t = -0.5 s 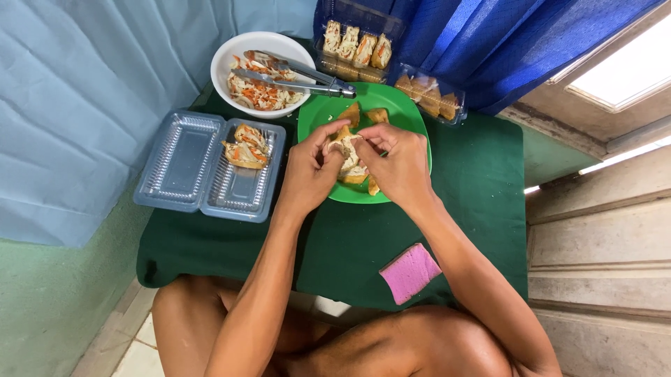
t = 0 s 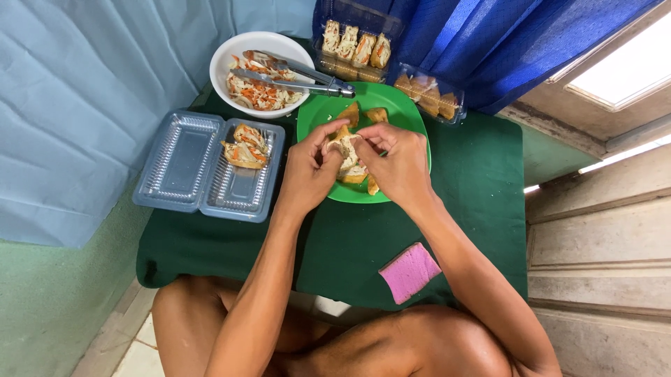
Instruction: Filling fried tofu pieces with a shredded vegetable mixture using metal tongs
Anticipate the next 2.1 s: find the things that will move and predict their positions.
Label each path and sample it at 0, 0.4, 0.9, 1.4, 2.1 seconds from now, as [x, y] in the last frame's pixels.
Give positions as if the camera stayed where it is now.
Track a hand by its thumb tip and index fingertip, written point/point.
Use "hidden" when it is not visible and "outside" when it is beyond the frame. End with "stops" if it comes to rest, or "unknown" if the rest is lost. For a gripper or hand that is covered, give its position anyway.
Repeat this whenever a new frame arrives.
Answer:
split fried tofu piece: [347, 153] [353, 150] [351, 158] [353, 138] [355, 139]
left hand: [335, 152]/[349, 125] [324, 143]/[341, 116] [337, 142]/[350, 125] [329, 137]/[334, 127] [335, 139]/[339, 131]
right hand: [359, 143]/[359, 139] [360, 145]/[362, 138] [355, 151]/[354, 140] [383, 120]/[381, 117] [368, 135]/[366, 125]

